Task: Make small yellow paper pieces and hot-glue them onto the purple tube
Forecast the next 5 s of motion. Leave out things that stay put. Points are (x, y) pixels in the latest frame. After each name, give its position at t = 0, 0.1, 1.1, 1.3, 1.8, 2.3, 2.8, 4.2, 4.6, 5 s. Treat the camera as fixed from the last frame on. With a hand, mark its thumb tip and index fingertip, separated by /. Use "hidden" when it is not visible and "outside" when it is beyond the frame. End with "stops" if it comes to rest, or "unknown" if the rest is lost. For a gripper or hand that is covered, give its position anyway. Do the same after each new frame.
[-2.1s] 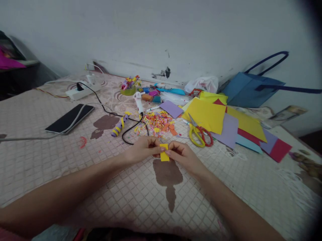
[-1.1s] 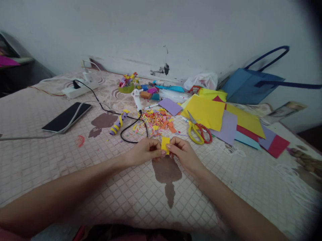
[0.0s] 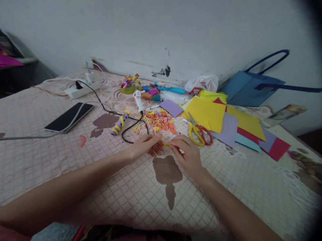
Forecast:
left hand: (164, 136)/(163, 147) (165, 140)/(164, 148) (165, 140)/(160, 145) (165, 141)/(160, 145) (165, 142)/(163, 145) (162, 143)/(162, 135) (156, 145)/(164, 140) (166, 145)/(161, 137) (166, 146)/(162, 137) (166, 146)/(162, 148)
right hand: (172, 146)/(169, 148) (172, 147)/(166, 148) (163, 148)/(166, 153) (163, 146)/(166, 151) (166, 149)/(171, 154) (168, 143)/(171, 146) (173, 142)/(169, 141) (168, 145)/(170, 139) (168, 144)/(168, 148) (167, 145)/(169, 147)

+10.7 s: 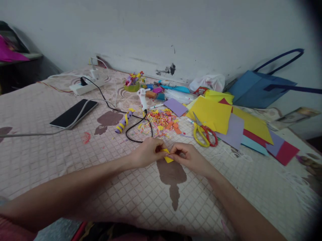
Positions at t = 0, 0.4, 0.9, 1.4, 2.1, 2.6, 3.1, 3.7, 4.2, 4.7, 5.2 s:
small yellow paper square: (168, 156) (169, 149) (168, 150) (171, 146) (172, 144) (171, 142) (167, 148) (169, 149) (170, 147) stops
left hand: (168, 154)/(165, 156) (172, 147)/(165, 149) (170, 141)/(165, 149) (174, 148)/(166, 154) (175, 153)/(168, 155) (168, 134)/(168, 144) (169, 145)/(166, 137) (171, 142)/(175, 150) (171, 143)/(172, 150) stops
right hand: (169, 156)/(171, 159) (171, 148)/(175, 152) (169, 149)/(174, 154) (172, 146)/(176, 152) (173, 146)/(178, 151) (176, 146)/(175, 150) (174, 144)/(172, 146) (174, 143)/(174, 147) stops

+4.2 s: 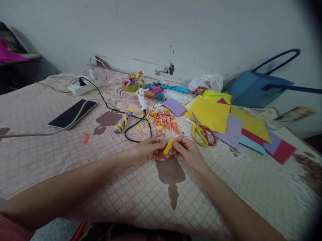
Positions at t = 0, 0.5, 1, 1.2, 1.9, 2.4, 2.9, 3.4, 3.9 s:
left hand: (169, 143)/(171, 150) (170, 143)/(170, 149) (170, 142)/(170, 149) (169, 141)/(170, 148) (171, 143)/(167, 148) (170, 143)/(166, 145) (169, 142)/(166, 140) (167, 141)/(164, 134) (167, 139)/(163, 132)
right hand: (172, 143)/(171, 146) (173, 143)/(172, 145) (173, 142)/(173, 146) (173, 142)/(173, 146) (172, 143)/(172, 144) (172, 144)/(173, 147) (172, 144)/(173, 147) (172, 146)/(173, 135) (176, 142)/(175, 138)

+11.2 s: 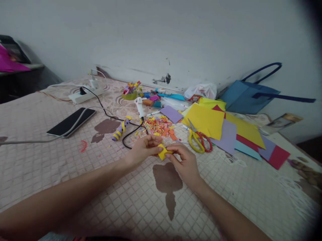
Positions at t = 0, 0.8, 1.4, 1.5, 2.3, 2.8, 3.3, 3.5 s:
right hand: (167, 154)/(166, 151) (168, 154)/(165, 153) (170, 150)/(172, 145) (171, 150)/(173, 145) (168, 154)/(166, 147) (168, 152)/(167, 147) (169, 151)/(170, 148) (167, 153)/(169, 148)

